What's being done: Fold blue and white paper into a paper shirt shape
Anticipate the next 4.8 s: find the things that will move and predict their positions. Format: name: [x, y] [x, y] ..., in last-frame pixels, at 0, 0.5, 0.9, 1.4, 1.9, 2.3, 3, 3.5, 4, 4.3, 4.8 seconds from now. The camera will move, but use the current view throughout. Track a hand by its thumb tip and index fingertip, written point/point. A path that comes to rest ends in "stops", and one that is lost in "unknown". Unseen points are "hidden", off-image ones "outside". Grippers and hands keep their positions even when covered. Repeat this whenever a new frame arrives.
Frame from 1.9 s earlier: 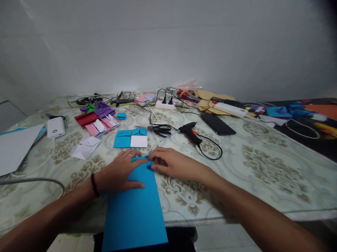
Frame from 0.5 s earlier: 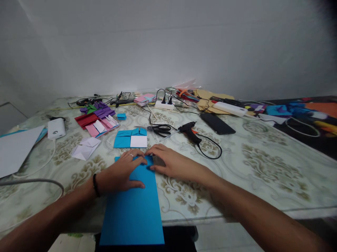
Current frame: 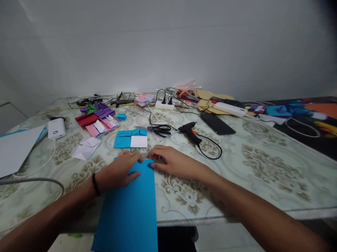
blue paper sheet: [130, 203] [128, 201] [124, 196] [144, 196] [146, 199] [145, 200] [145, 194] [143, 193] [143, 194] [144, 193] [150, 193]
left hand: [138, 173]/[143, 165] [137, 159]/[140, 161] [132, 152]/[135, 151] [131, 157]/[136, 150] [134, 166]/[145, 159] [135, 166]/[145, 159] [134, 166]/[141, 155] [134, 172]/[141, 157] stops
right hand: [150, 165]/[147, 162] [151, 163]/[155, 163] [152, 155]/[155, 157] [157, 158]/[163, 160] [163, 157]/[168, 161] [164, 159]/[169, 163] [163, 159]/[172, 162] [171, 161]/[182, 171] [174, 164]/[188, 174] [174, 173]/[187, 187] [177, 179]/[191, 194]

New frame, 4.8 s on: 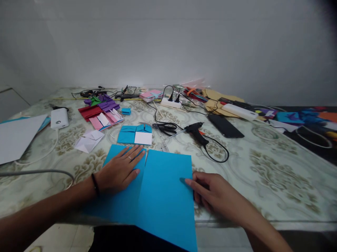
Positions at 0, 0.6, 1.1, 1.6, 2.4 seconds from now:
blue paper sheet: [153, 191] [159, 189] [168, 181] [169, 179] [188, 150]
blue paper half sheet: hidden hidden [117, 178] [116, 173] [95, 157]
left hand: [138, 170]/[146, 154] [137, 186]/[145, 165] [134, 194]/[143, 169] [135, 192]/[142, 166] [72, 150]/[67, 162]
right hand: [182, 179]/[195, 195] [180, 186]/[199, 203] [181, 181]/[195, 197] [183, 186]/[201, 203] [213, 157]/[211, 159]

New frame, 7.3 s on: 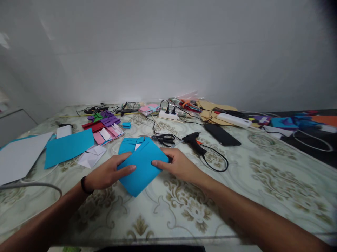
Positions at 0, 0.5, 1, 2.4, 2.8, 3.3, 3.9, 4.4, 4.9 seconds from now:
blue paper sheet: [141, 167] [147, 168] [148, 173] [150, 178] [151, 178] [152, 178] [150, 178] [151, 182] [151, 185]
left hand: [136, 166]/[137, 168] [140, 170]/[140, 176] [141, 166]/[141, 161] [135, 162]/[136, 156] [136, 162]/[135, 156] [135, 161]/[136, 155] stops
right hand: [151, 162]/[157, 165] [151, 159]/[159, 160] [152, 159]/[154, 161] [151, 159]/[151, 159] [151, 159]/[155, 161] [152, 159]/[155, 160] [154, 154]/[162, 162] [155, 152]/[164, 163] [156, 150]/[162, 162]

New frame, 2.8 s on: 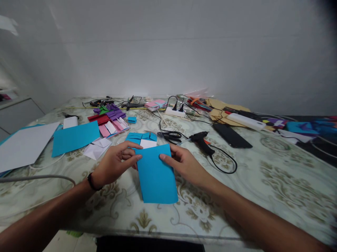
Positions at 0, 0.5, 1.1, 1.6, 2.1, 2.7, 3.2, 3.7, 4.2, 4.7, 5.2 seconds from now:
blue paper sheet: [157, 174] [158, 174] [157, 174] [157, 178] [157, 181] [155, 176] [156, 171] [151, 165] [151, 162] [153, 157] [150, 151]
left hand: [142, 157]/[142, 151] [142, 155]/[143, 150] [141, 155]/[145, 149] [141, 156]/[145, 149] [142, 157]/[145, 150] [141, 153]/[143, 148] [145, 162]/[139, 159] [143, 156]/[132, 164] [141, 154]/[133, 163] [145, 164]/[131, 161] [142, 157]/[131, 155]
right hand: [159, 155]/[161, 157] [159, 155]/[161, 156] [162, 150]/[169, 159] [163, 148]/[171, 159] [165, 146]/[169, 159] [161, 151]/[168, 163] [164, 146]/[173, 158] [161, 149]/[165, 162] [160, 151]/[168, 163] [163, 147]/[168, 159] [162, 148]/[168, 161]

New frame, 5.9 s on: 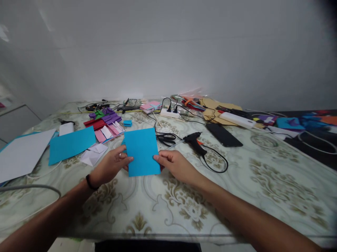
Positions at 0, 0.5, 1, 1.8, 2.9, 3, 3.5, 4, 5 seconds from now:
blue paper sheet: [142, 152] [141, 149] [139, 148] [140, 149] [142, 171] [145, 173] [147, 179] [148, 184] [151, 194]
left hand: [136, 158]/[128, 157] [134, 155]/[130, 153] [134, 155]/[130, 155] [134, 156]/[134, 149] [131, 154]/[133, 147] [131, 156]/[135, 150] [135, 161]/[141, 152] [137, 165]/[144, 155] [139, 180]/[150, 158]
right hand: [151, 156]/[161, 168] [151, 157]/[157, 168] [151, 157]/[157, 167] [152, 156]/[158, 167] [149, 164]/[161, 171] [149, 163]/[162, 171] [150, 160]/[161, 169] [151, 160]/[162, 169] [148, 167]/[162, 177]

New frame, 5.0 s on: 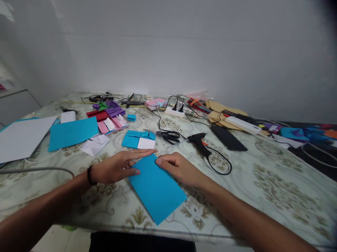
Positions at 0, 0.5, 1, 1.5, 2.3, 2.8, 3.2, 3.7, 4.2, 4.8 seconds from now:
blue paper sheet: [155, 188] [151, 191] [150, 196] [144, 177] [145, 191] [145, 186] [145, 190] [140, 176] [140, 176] [141, 188]
left hand: [143, 173]/[156, 152] [145, 170]/[150, 155] [143, 163]/[142, 168] [136, 149]/[133, 155] [144, 170]/[145, 173] [143, 168]/[143, 171] [146, 170]/[146, 175] [140, 157]/[138, 163] [140, 158]/[138, 163] [143, 167]/[142, 171]
right hand: [154, 160]/[167, 172] [150, 168]/[165, 177] [149, 173]/[166, 178] [152, 164]/[167, 173] [149, 173]/[149, 175] [152, 168]/[151, 171] [150, 173]/[150, 176] [158, 160]/[160, 164] [158, 160]/[160, 163] [154, 171]/[156, 175]

